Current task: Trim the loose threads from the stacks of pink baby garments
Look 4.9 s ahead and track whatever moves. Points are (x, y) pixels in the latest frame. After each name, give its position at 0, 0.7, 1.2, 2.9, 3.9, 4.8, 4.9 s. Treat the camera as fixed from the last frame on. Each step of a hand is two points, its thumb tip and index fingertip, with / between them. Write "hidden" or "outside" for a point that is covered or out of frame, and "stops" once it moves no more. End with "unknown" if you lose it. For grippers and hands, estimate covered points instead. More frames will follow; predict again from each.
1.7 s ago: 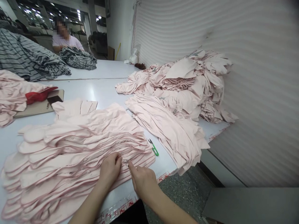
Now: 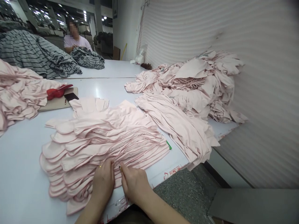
small gold thread snips: (121, 169) (120, 168) (117, 170) (136, 135) hidden hidden hidden
left hand: (113, 164)/(115, 165) (112, 167)/(116, 164) (107, 166)/(108, 161) (108, 157)/(110, 155) (139, 143)/(141, 145) (131, 151)/(132, 152) (130, 149)/(132, 151)
right hand: (122, 176)/(118, 162) (123, 174)/(119, 161) (120, 175)/(115, 166) (135, 136)/(131, 132) unknown

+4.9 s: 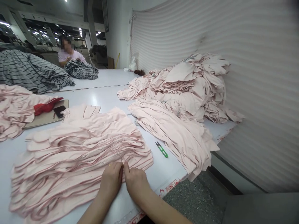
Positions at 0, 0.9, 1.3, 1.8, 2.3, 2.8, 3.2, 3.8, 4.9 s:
small gold thread snips: hidden hidden hidden (121, 176) (128, 155) (115, 175) (105, 191) (84, 196) (143, 173)
left hand: (120, 166)/(123, 168) (105, 176)/(109, 175) (111, 176)/(114, 178) (102, 174)/(103, 175) (96, 185)/(100, 187) (95, 189)/(102, 185) (92, 177)/(96, 179) (75, 195)/(78, 198) (100, 185)/(103, 181)
right hand: (131, 177)/(126, 165) (115, 186)/(112, 169) (123, 183)/(120, 168) (122, 179)/(119, 170) (123, 161)/(122, 163) (108, 196)/(104, 178) (106, 195)/(102, 184) (87, 209)/(85, 192) (141, 176)/(137, 170)

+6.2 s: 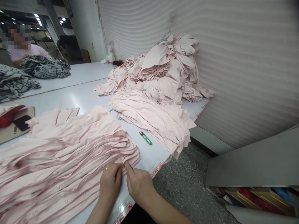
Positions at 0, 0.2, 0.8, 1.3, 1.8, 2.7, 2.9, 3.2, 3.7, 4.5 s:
small gold thread snips: (125, 167) (124, 171) (118, 183) (118, 177) (104, 191) (101, 187) (101, 187) (100, 193) (98, 204) (90, 205)
left hand: (121, 168)/(124, 166) (121, 167)/(124, 167) (103, 177)/(106, 178) (106, 169)/(109, 172) (89, 187)/(93, 186) (86, 182)/(91, 181) (89, 185)/(93, 184) (94, 184)/(98, 182) (76, 201)/(78, 202) (60, 203)/(67, 199)
right hand: (130, 176)/(126, 163) (132, 176)/(126, 162) (122, 186)/(115, 176) (121, 184)/(115, 171) (106, 196)/(101, 186) (103, 191)/(98, 179) (103, 195)/(99, 180) (112, 197)/(105, 182) (99, 206)/(94, 197) (91, 209)/(87, 199)

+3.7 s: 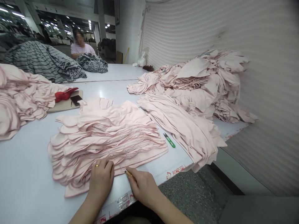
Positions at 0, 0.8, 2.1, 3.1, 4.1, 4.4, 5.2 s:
small gold thread snips: (128, 174) (121, 173) (111, 175) (101, 175) (158, 169) (159, 179) (155, 173)
left hand: (113, 165)/(113, 167) (102, 162)/(106, 162) (95, 167)/(98, 167) (93, 177)/(96, 174) (136, 169)/(140, 169) (140, 164)/(144, 164) (146, 160)/(148, 163)
right hand: (130, 176)/(125, 168) (122, 175)/(119, 168) (110, 177)/(106, 172) (105, 185)/(102, 171) (160, 171)/(155, 163) (160, 180)/(154, 169) (160, 181)/(153, 166)

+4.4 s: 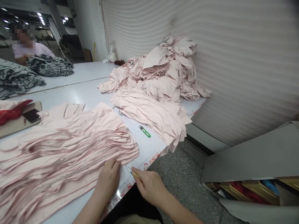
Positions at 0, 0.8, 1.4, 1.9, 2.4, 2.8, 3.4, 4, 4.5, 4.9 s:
small gold thread snips: (135, 175) (130, 170) (112, 175) (117, 171) (115, 169) (114, 176) (111, 181) (97, 183) (97, 186) (79, 201)
left hand: (115, 166)/(120, 165) (120, 161)/(123, 163) (104, 175)/(108, 172) (105, 170)/(108, 174) (105, 174)/(110, 174) (105, 174)/(109, 171) (90, 183)/(92, 180) (85, 189)/(91, 184) (85, 181)/(89, 179) (64, 198)/(69, 195)
right hand: (136, 175)/(130, 167) (136, 176)/(128, 164) (118, 185)/(113, 171) (126, 185)/(119, 169) (120, 181)/(117, 166) (118, 184)/(114, 170) (113, 188)/(108, 176) (104, 198)/(99, 180) (101, 195)/(96, 181) (84, 210)/(79, 195)

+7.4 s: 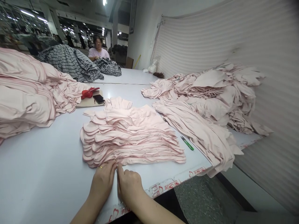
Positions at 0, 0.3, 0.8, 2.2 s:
left hand: (114, 167)/(117, 163) (111, 172)/(114, 169) (111, 168)/(112, 162) (113, 106)/(113, 110)
right hand: (122, 180)/(119, 166) (122, 179)/(117, 164) (122, 175)/(118, 162) (113, 110)/(105, 107)

